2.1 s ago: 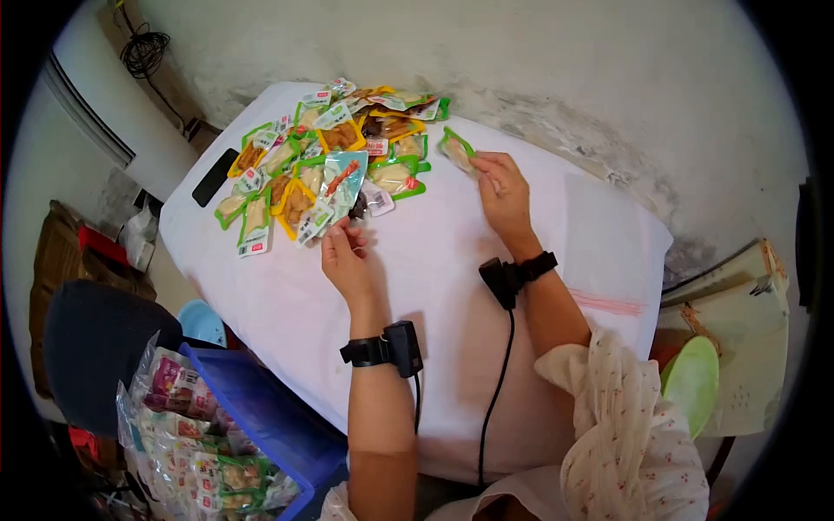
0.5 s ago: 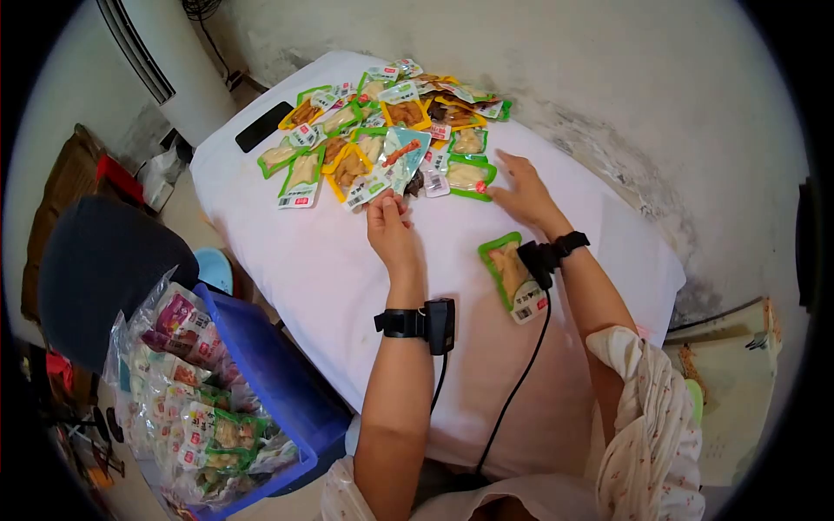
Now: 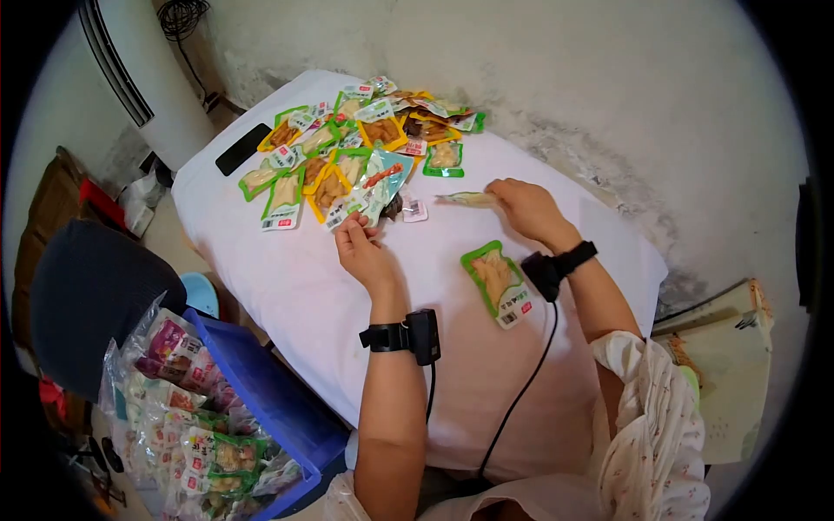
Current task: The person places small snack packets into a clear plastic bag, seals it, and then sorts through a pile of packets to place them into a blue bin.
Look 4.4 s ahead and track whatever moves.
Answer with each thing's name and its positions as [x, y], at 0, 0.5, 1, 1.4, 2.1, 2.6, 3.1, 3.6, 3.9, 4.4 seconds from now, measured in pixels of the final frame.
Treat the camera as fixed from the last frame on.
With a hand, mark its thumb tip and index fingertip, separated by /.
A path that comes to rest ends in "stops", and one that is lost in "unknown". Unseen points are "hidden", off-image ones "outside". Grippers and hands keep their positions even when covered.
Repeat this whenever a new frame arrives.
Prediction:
green snack packet: [496, 283] [496, 283] [496, 283] [496, 283] [496, 283] [522, 294] [489, 278] [486, 287] stops
green snack packet: [467, 199] [464, 301] [464, 301] [464, 301] [464, 301] [464, 301] hidden hidden hidden hidden
green snack packet: hidden hidden [444, 111] [506, 239] [503, 236] [503, 236] [503, 244] [510, 267] stops
green snack packet: [283, 198] [283, 198] [283, 198] [283, 198] [279, 211] [447, 287] [468, 314] [457, 317] stops
clear plastic zip bag: [611, 273] [611, 273] [611, 273] [611, 273] [611, 273] [611, 273] [611, 273] [611, 273] [614, 272] [608, 339]
left hand: [349, 217]/[358, 210] [351, 218]/[359, 210] [348, 219]/[357, 211] [338, 222]/[345, 215] [271, 232]/[282, 230] [388, 312]/[383, 284] [485, 333]/[476, 271] [520, 387]/[522, 361] [523, 401]/[525, 386] [594, 388]/[588, 376]
right hand: [502, 199]/[491, 189] [458, 164]/[454, 147] [469, 132]/[466, 114] [500, 192]/[494, 186] [514, 325]/[510, 309] [541, 304]/[548, 278] [502, 297]/[507, 264] [623, 316]/[626, 303] [632, 311]/[630, 311] [619, 390]/[615, 388]

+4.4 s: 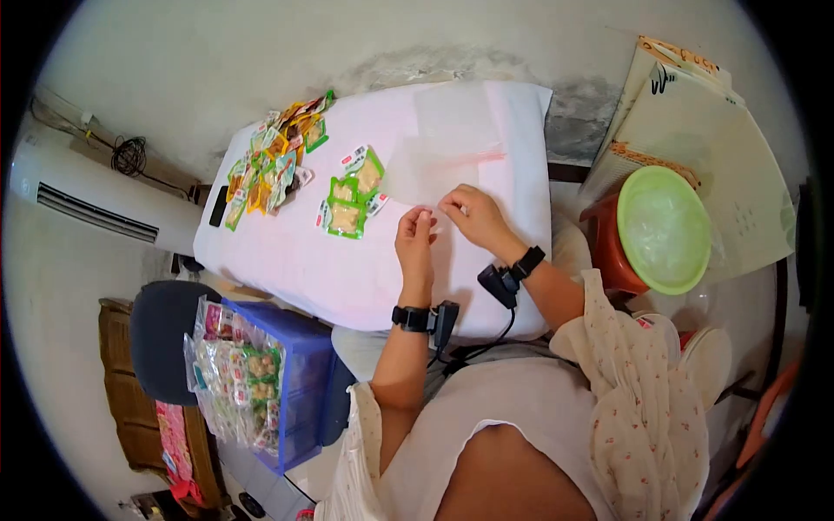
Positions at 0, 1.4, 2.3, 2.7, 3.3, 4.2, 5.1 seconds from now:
clear plastic zip bag: [427, 173] [414, 272] [414, 282] [442, 280] [437, 188] [444, 215] [431, 222]
left hand: [421, 212]/[423, 207] [422, 315]/[427, 313] [415, 327]/[389, 322] [404, 304]/[401, 308] [401, 247]/[400, 248] [428, 267]/[425, 262] [425, 264]/[422, 257]
right hand: [447, 203]/[447, 204] [443, 310]/[442, 313] [456, 310]/[459, 307] [483, 295]/[488, 284] [482, 210]/[478, 205] [432, 203]/[426, 175] [370, 161]/[367, 146]

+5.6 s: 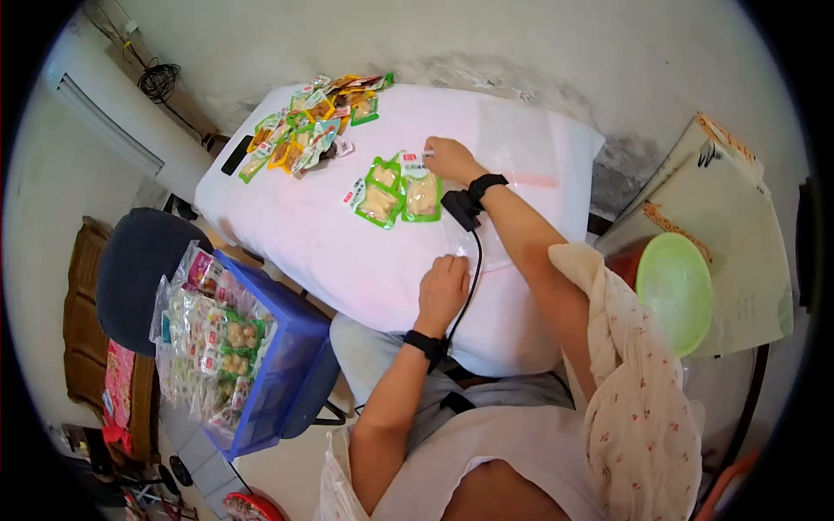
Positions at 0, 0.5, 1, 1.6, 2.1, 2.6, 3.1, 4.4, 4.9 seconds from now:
green snack packet: [420, 189] [532, 259] [542, 277] [497, 274] [490, 250] [496, 234] [501, 232] [487, 222] [487, 222]
clear plastic zip bag: [467, 234] [513, 233] [523, 262] [489, 267] [480, 264] [482, 246] [488, 243] [481, 260] [481, 260]
left hand: [466, 269]/[465, 264] [467, 265]/[465, 262] [485, 294]/[484, 290] [452, 314]/[452, 308] [501, 316]/[496, 294] [492, 279]/[487, 255] [500, 277]/[500, 252] [509, 347]/[515, 329] [404, 216]/[385, 194]
right hand: [427, 160]/[429, 150] [558, 264]/[551, 244] [550, 294]/[546, 276] [522, 292]/[536, 271] [517, 281]/[520, 281] [517, 285]/[520, 285] [523, 286]/[517, 267] [523, 287]/[517, 274] [524, 290]/[517, 277]

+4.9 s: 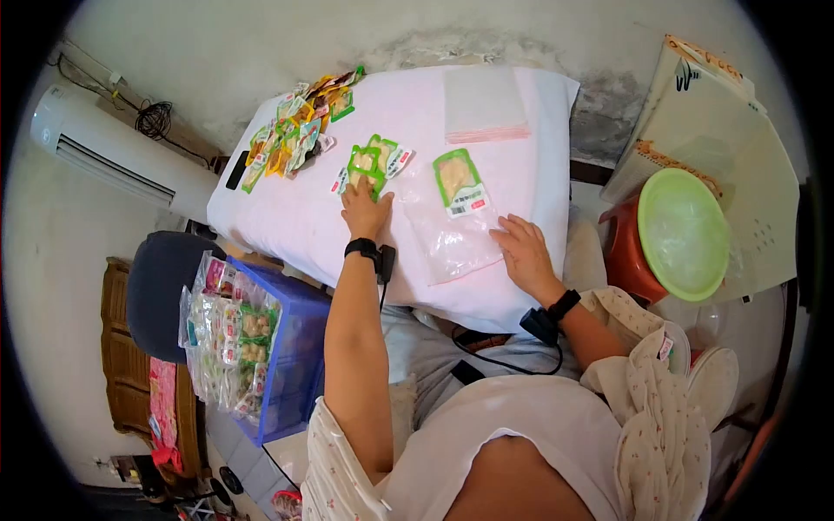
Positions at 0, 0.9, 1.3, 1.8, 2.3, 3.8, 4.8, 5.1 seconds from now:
green snack packet: hidden [359, 178] [359, 178] [359, 178] [359, 178] [359, 178] [349, 174] [369, 225]
green snack packet: [361, 180] [474, 281] [524, 312] [494, 287] [489, 263] [429, 220] stops
left hand: [385, 193]/[364, 176] [420, 288]/[437, 270] [447, 285]/[432, 260] [443, 273]/[443, 266] [451, 283]/[452, 270] [462, 291]/[460, 278] [346, 192]/[348, 192] [359, 243]/[364, 233]
right hand: [505, 244]/[496, 231] [509, 248]/[482, 259] [539, 301]/[527, 291] [513, 281]/[505, 265] [507, 268]/[502, 248] [462, 239]/[451, 223] [503, 276]/[485, 283] [503, 276]/[481, 278]

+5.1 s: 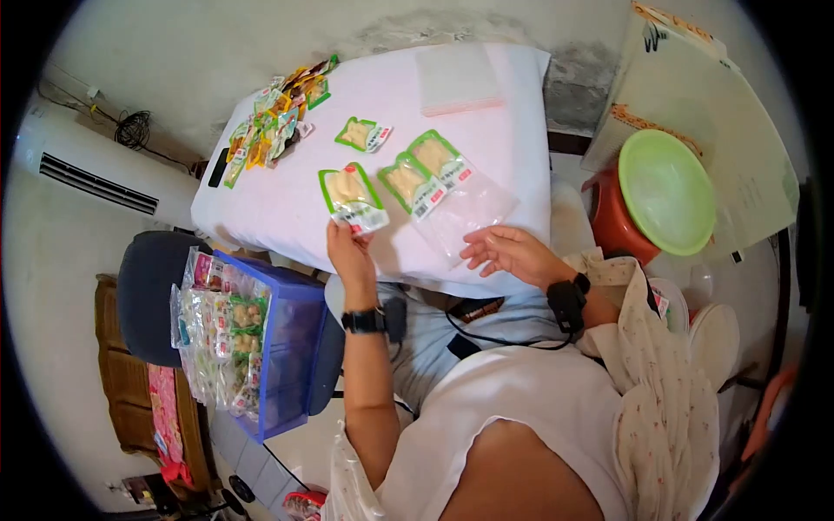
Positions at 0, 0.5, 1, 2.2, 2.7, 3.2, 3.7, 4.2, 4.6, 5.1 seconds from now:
green snack packet: [362, 134] [362, 134] [362, 134] [362, 134] [362, 134] [362, 134] [361, 128] [357, 149] [536, 179] [521, 257]
green snack packet: [352, 197] [527, 205] [508, 256] [437, 176] [436, 165] stops
left hand: [343, 216]/[347, 206] [471, 253]/[460, 221] [455, 228]/[455, 214] [460, 226]/[460, 213] [465, 220]/[468, 207] [451, 214]/[450, 202] [379, 144]/[374, 133] [340, 173]/[348, 161] [482, 244]/[476, 224] [467, 237]/[462, 225]
right hand: [489, 232]/[467, 237] [534, 217]/[523, 197] [525, 255]/[514, 244] [470, 205]/[457, 188] [469, 183]/[460, 170] [473, 181]/[470, 168] [497, 207]/[483, 213] [484, 216]/[463, 228] [539, 190]/[524, 176] [533, 252]/[526, 244]

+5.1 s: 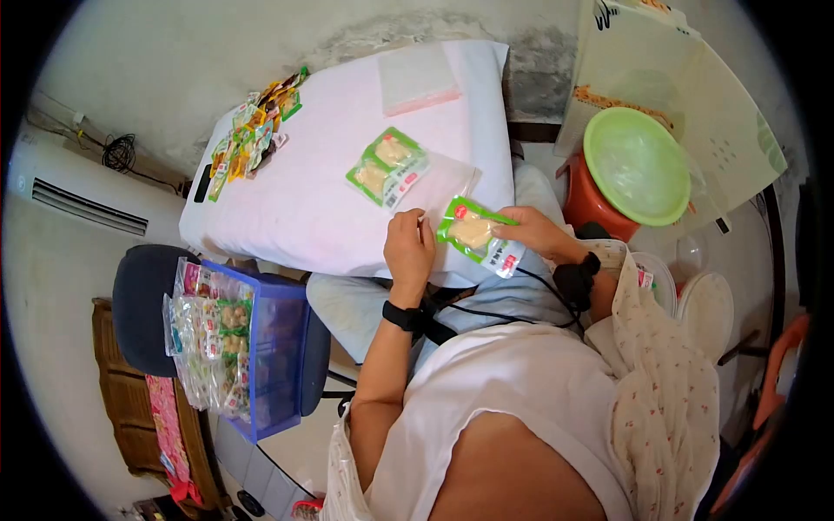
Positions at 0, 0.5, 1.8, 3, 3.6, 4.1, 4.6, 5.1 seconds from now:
green snack packet: [480, 234] [404, 193] [369, 183] [414, 264] [388, 191] stops
green snack packet: [397, 156] [397, 156] [397, 156] [472, 228] [422, 170] stops
clear plastic zip bag: [412, 182] [408, 176] [406, 185] [410, 215] [413, 194] stops
left hand: [428, 221]/[422, 210] [424, 218]/[421, 214] [426, 243]/[417, 226] [294, 184]/[299, 178] [365, 215]/[369, 213] [384, 223]/[386, 221] [388, 225]/[390, 224] [391, 227]/[390, 227]
right hand: [493, 230]/[487, 224] [428, 190]/[414, 175] [461, 191]/[454, 174] [418, 102]/[418, 104] [460, 161]/[461, 164] [400, 213]/[397, 204] [401, 224]/[401, 217] [403, 225]/[406, 221]

